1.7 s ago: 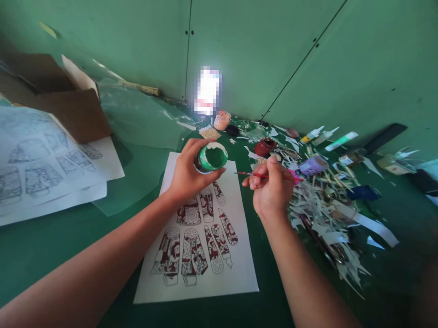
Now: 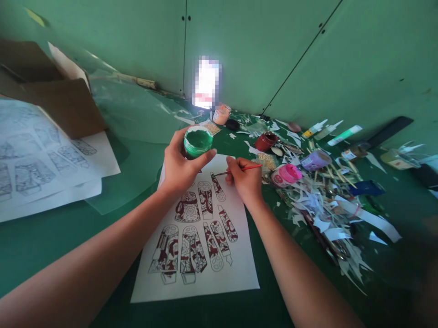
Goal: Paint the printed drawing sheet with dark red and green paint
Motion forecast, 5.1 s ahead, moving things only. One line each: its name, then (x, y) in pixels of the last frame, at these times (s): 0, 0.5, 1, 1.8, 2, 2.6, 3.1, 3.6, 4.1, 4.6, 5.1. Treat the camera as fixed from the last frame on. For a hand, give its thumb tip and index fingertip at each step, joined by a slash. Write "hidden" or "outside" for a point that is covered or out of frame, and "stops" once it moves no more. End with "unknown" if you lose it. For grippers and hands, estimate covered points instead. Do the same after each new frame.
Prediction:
green paint jar: (198, 142) (199, 143) (198, 142) (218, 161) (220, 165) (200, 147) (202, 146) (214, 156) (220, 164) (205, 149) (203, 146)
thin red paintbrush: (238, 169) (239, 170) (240, 171) (273, 174) (264, 175) (240, 171) (240, 171) (274, 172) (260, 172) (250, 172) (242, 173)
left hand: (215, 151)/(201, 131) (217, 151)/(201, 132) (215, 151)/(201, 132) (218, 171)/(224, 144) (214, 175)/(228, 149) (206, 157)/(204, 130) (207, 156)/(205, 131) (209, 168)/(218, 141) (214, 175)/(229, 149) (210, 158)/(208, 134) (209, 157)/(206, 132)
right hand: (227, 155)/(229, 173) (228, 156)/(231, 173) (228, 156)/(232, 173) (283, 152)/(262, 173) (260, 155)/(248, 173) (231, 156)/(233, 172) (229, 156)/(232, 173) (279, 151)/(262, 170) (253, 152)/(246, 171) (243, 153)/(241, 173) (232, 158)/(234, 175)

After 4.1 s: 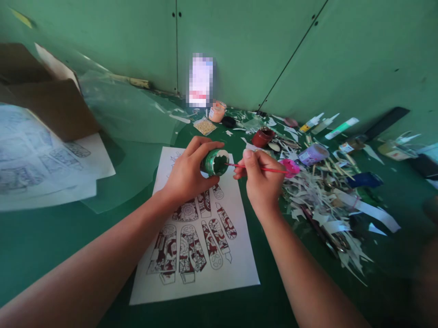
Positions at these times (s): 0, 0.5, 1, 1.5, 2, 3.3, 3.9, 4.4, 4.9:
green paint jar: (216, 162) (200, 147) (198, 145) (199, 148) (199, 147) (199, 146) (199, 145) (199, 146) (203, 150)
thin red paintbrush: (255, 168) (246, 169) (239, 170) (238, 170) (238, 171) (238, 170) (239, 171) (238, 170) (255, 165)
left hand: (210, 173)/(223, 146) (205, 156)/(202, 131) (204, 155)/(199, 130) (207, 158)/(202, 133) (205, 157)/(200, 132) (206, 157)/(201, 131) (206, 157)/(202, 131) (206, 157)/(202, 131) (208, 161)/(207, 135)
right hand: (247, 148)/(242, 167) (238, 150)/(237, 170) (228, 155)/(230, 172) (227, 156)/(230, 173) (227, 156)/(229, 174) (227, 156)/(229, 174) (227, 156)/(230, 174) (228, 156)/(230, 174) (253, 145)/(246, 165)

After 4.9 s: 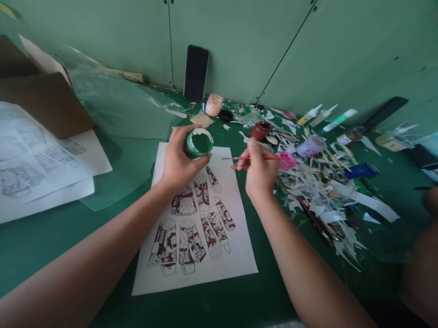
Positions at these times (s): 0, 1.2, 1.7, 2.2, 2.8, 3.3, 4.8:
green paint jar: (199, 144) (213, 163) (201, 157) (198, 138) (199, 140) stops
thin red paintbrush: (252, 159) (257, 165) (260, 202) (255, 190) (245, 189) stops
left hand: (205, 155)/(203, 129) (215, 173)/(222, 147) (219, 175)/(210, 139) (212, 152)/(203, 125) (211, 153)/(203, 126) (218, 154)/(205, 126) (215, 156)/(204, 126)
right hand: (250, 138)/(243, 158) (253, 143)/(245, 165) (258, 179)/(246, 200) (237, 170)/(240, 194) (226, 176)/(231, 198) (226, 177)/(232, 200) (226, 179)/(233, 202)

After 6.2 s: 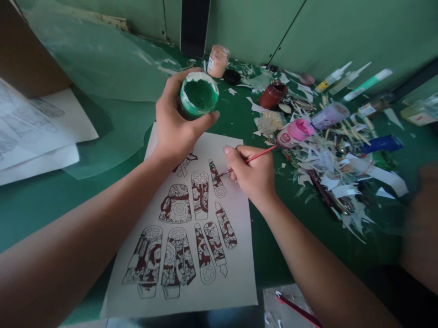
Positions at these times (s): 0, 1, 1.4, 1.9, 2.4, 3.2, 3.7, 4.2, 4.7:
green paint jar: (199, 96) (198, 96) (198, 96) (198, 96) (201, 100) (223, 133) (192, 86) (137, 71) (132, 72)
thin red paintbrush: (248, 160) (249, 160) (248, 160) (249, 160) (255, 158) (278, 148) (279, 149) (254, 154) (256, 151)
left hand: (214, 118)/(203, 74) (213, 118)/(202, 75) (213, 117)/(201, 73) (214, 118)/(204, 74) (217, 120)/(208, 78) (216, 148)/(237, 113) (218, 105)/(204, 75) (110, 40)/(142, 64) (115, 35)/(145, 74)
right hand: (225, 147)/(234, 173) (225, 149)/(234, 174) (226, 147)/(234, 172) (228, 147)/(235, 172) (241, 137)/(242, 164) (268, 131)/(250, 144) (289, 131)/(268, 143) (267, 135)/(247, 151) (269, 130)/(252, 148)

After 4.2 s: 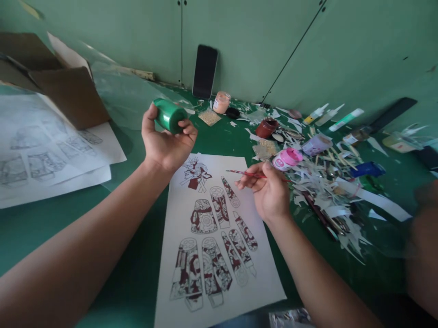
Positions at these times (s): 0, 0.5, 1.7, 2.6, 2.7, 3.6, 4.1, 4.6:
green paint jar: (170, 116) (166, 116) outside (202, 104) (201, 102) (183, 103) (188, 109) (180, 116)
thin red paintbrush: (255, 176) (256, 173) (200, 210) outside outside (271, 201) (250, 163) (253, 159)
printed drawing sheet with dark red paint: (212, 234) (212, 234) (212, 234) (212, 234) (225, 254) (206, 244) (202, 220) (202, 207)
right hand: (264, 162)/(249, 174) (265, 158)/(253, 171) (181, 201)/(182, 211) outside/(244, 288) outside/(241, 289) (259, 193)/(256, 181) (255, 151)/(241, 154) (245, 141)/(241, 164)

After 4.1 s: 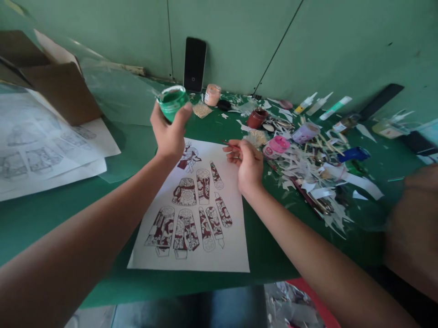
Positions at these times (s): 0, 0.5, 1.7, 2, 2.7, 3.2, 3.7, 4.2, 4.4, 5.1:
green paint jar: (174, 103) (169, 110) (173, 112) stops
printed drawing sheet with dark red paint: (194, 208) (194, 195) stops
left hand: (188, 100)/(180, 107) (182, 104)/(175, 112) (188, 116)/(177, 113) stops
right hand: (241, 141)/(229, 145) (231, 131)/(230, 154) (226, 138)/(229, 157) (229, 138)/(232, 156) (225, 142)/(229, 159) stops

